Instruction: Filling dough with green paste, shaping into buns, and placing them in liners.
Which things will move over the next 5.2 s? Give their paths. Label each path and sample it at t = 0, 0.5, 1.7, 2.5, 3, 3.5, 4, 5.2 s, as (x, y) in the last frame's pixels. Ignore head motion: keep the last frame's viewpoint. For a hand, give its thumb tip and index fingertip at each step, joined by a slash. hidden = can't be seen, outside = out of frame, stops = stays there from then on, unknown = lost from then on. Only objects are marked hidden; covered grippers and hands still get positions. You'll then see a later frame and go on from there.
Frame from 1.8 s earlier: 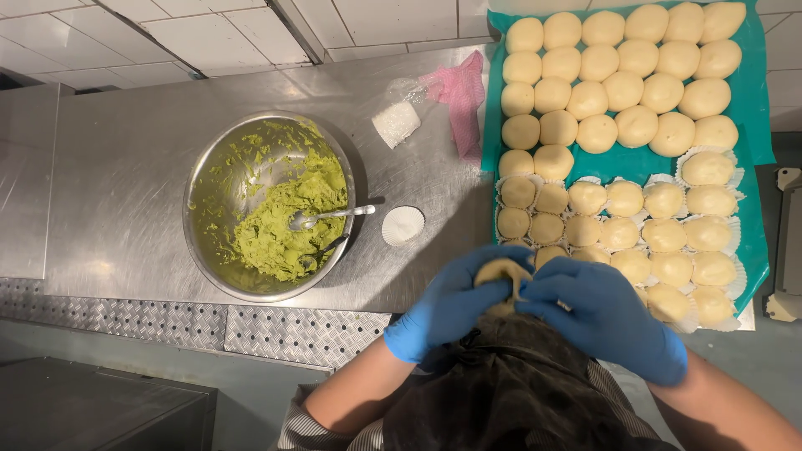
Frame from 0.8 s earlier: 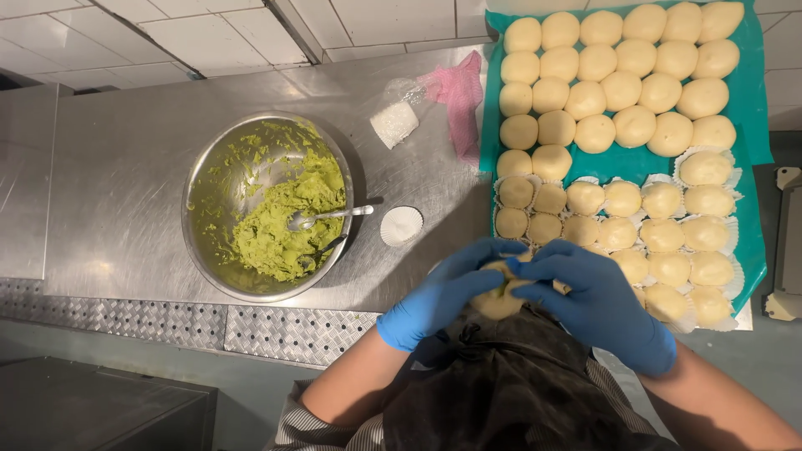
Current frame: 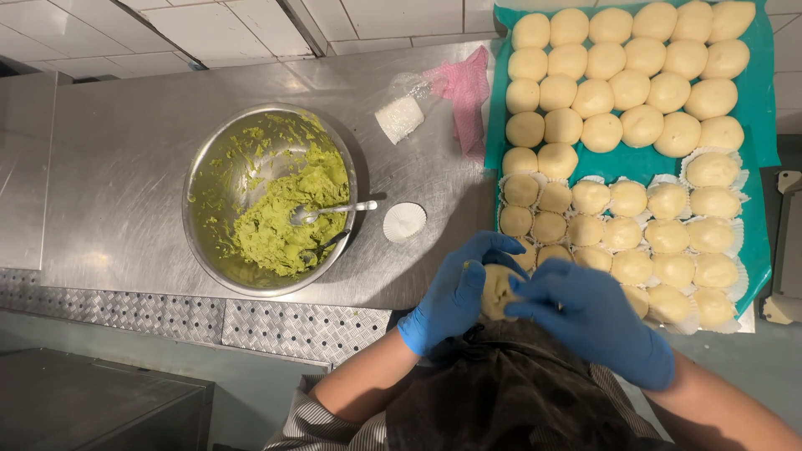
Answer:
filled dough bun: (499, 292) (498, 291) (503, 286) (458, 232) hidden hidden hidden hidden
small stack of white paper liners: (405, 222) (405, 222) (405, 222) (405, 222) (403, 218) (414, 236) (394, 249) (394, 249)
white paper liner: hidden hidden hidden hidden hidden hidden (438, 238) (388, 249)
left hand: (479, 258)/(515, 251) (442, 224)/(516, 210) (450, 217)/(542, 220) (367, 246)/(390, 243) (391, 227)/(387, 225) (405, 235)/(403, 231) (432, 228)/(415, 220) (372, 249)/(372, 245)
right hand: (511, 312)/(525, 299) (517, 294)/(524, 285) (531, 313)/(516, 289) (463, 229)/(462, 227) (413, 213)/(432, 201) (429, 212)/(442, 223) (449, 216)/(460, 231) (460, 244)/(470, 216)

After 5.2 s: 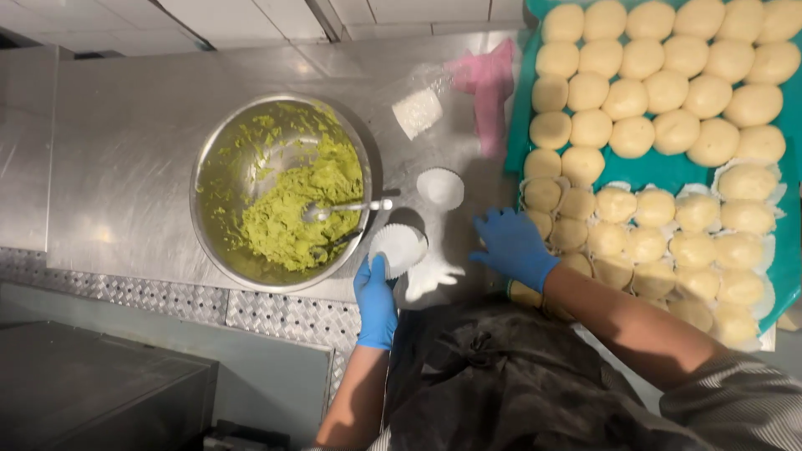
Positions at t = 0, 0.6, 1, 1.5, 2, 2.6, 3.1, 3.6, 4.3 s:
filled dough bun: hidden (531, 228) (524, 252) (535, 242) (563, 227) (503, 267) (529, 255) (686, 169) (684, 161)
white paper liner: (397, 249) (473, 240) (492, 242) (495, 232) (490, 225) (460, 235) stops
white paper liner: hidden hidden hidden hidden (561, 232) (495, 263) (531, 252) (683, 161) (676, 161)
left hand: (383, 251)/(383, 247) (451, 234)/(453, 212) (492, 238)/(502, 220) (495, 236)/(508, 236) (473, 229)/(486, 230) (473, 217)/(527, 213) (509, 223)/(523, 198) (499, 234)/(516, 221) (505, 237)/(527, 229)
right hand: (473, 248)/(484, 219) (531, 219)/(515, 185) (520, 245)/(528, 207) (512, 257)/(535, 197) (553, 234)/(559, 185) (481, 295)/(500, 232) (537, 251)/(537, 217) (704, 163)/(713, 153) (695, 166)/(707, 152)

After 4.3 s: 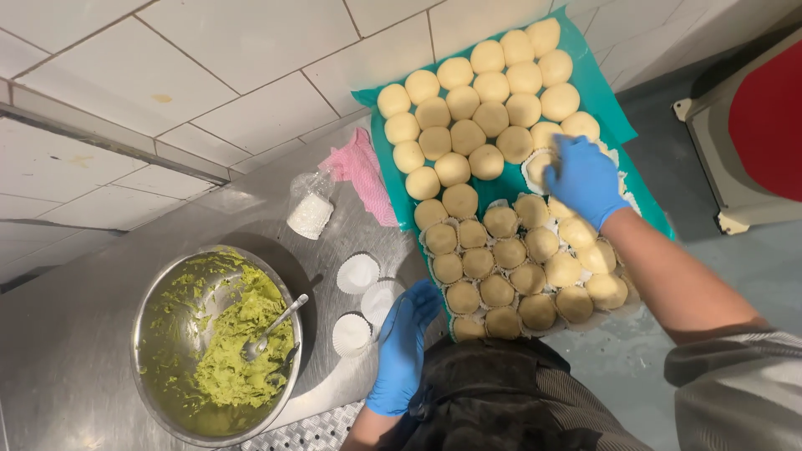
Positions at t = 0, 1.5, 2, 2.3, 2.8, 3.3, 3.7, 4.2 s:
filled dough bun: (543, 169) hidden hidden hidden (514, 265) stops
pale dough ball: (460, 200) hidden hidden hidden (334, 383) (313, 423) stops
white paper liner: (536, 172) hidden hidden hidden (508, 268) stops
right hand: (550, 172)/(554, 157) (419, 132)/(429, 126) (417, 110)/(406, 122) (325, 207)/(329, 209) (336, 414)/(318, 346) outside/(274, 428) (290, 449)/(276, 425) (292, 433)/(286, 420)

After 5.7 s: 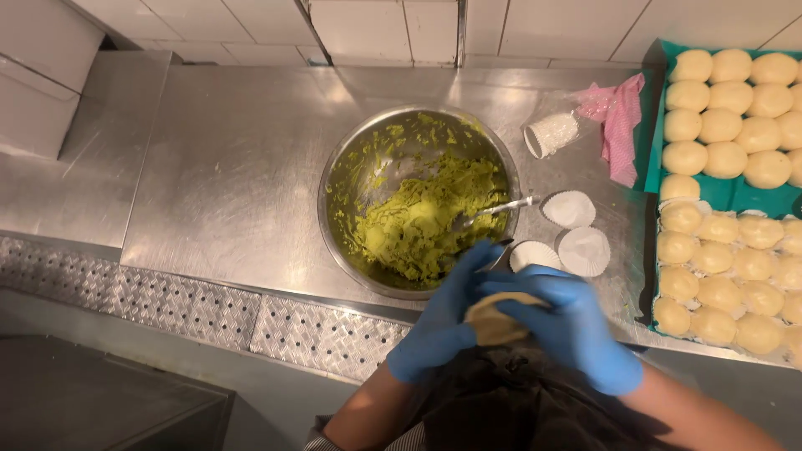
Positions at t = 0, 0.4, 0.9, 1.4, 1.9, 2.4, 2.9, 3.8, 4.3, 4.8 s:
pale dough ball: (501, 318) (398, 299) (381, 299) (382, 302) (385, 302) (398, 282) (381, 283) (368, 304) (437, 260) (439, 259)
metal spoon: (494, 209) (498, 207) (469, 214) (473, 226) (464, 214) (481, 214) (494, 231) (503, 204) stops
left hand: (481, 336)/(491, 245) (369, 292)/(388, 285) (360, 294)/(372, 285) (357, 294)/(371, 284) (358, 293)/(374, 282) (370, 269)/(389, 264) (349, 273)/(367, 266) (334, 302)/(354, 290) (408, 236)/(435, 226) (403, 244)/(434, 237)
right hand: (502, 310)/(490, 287) (512, 206)/(534, 169) (469, 203)/(467, 213) (457, 225)/(459, 230) (449, 210)/(455, 227) (483, 200)/(473, 212) (478, 216)/(483, 210) (425, 263)/(416, 257) (442, 256)/(428, 235) (464, 267)/(449, 234)

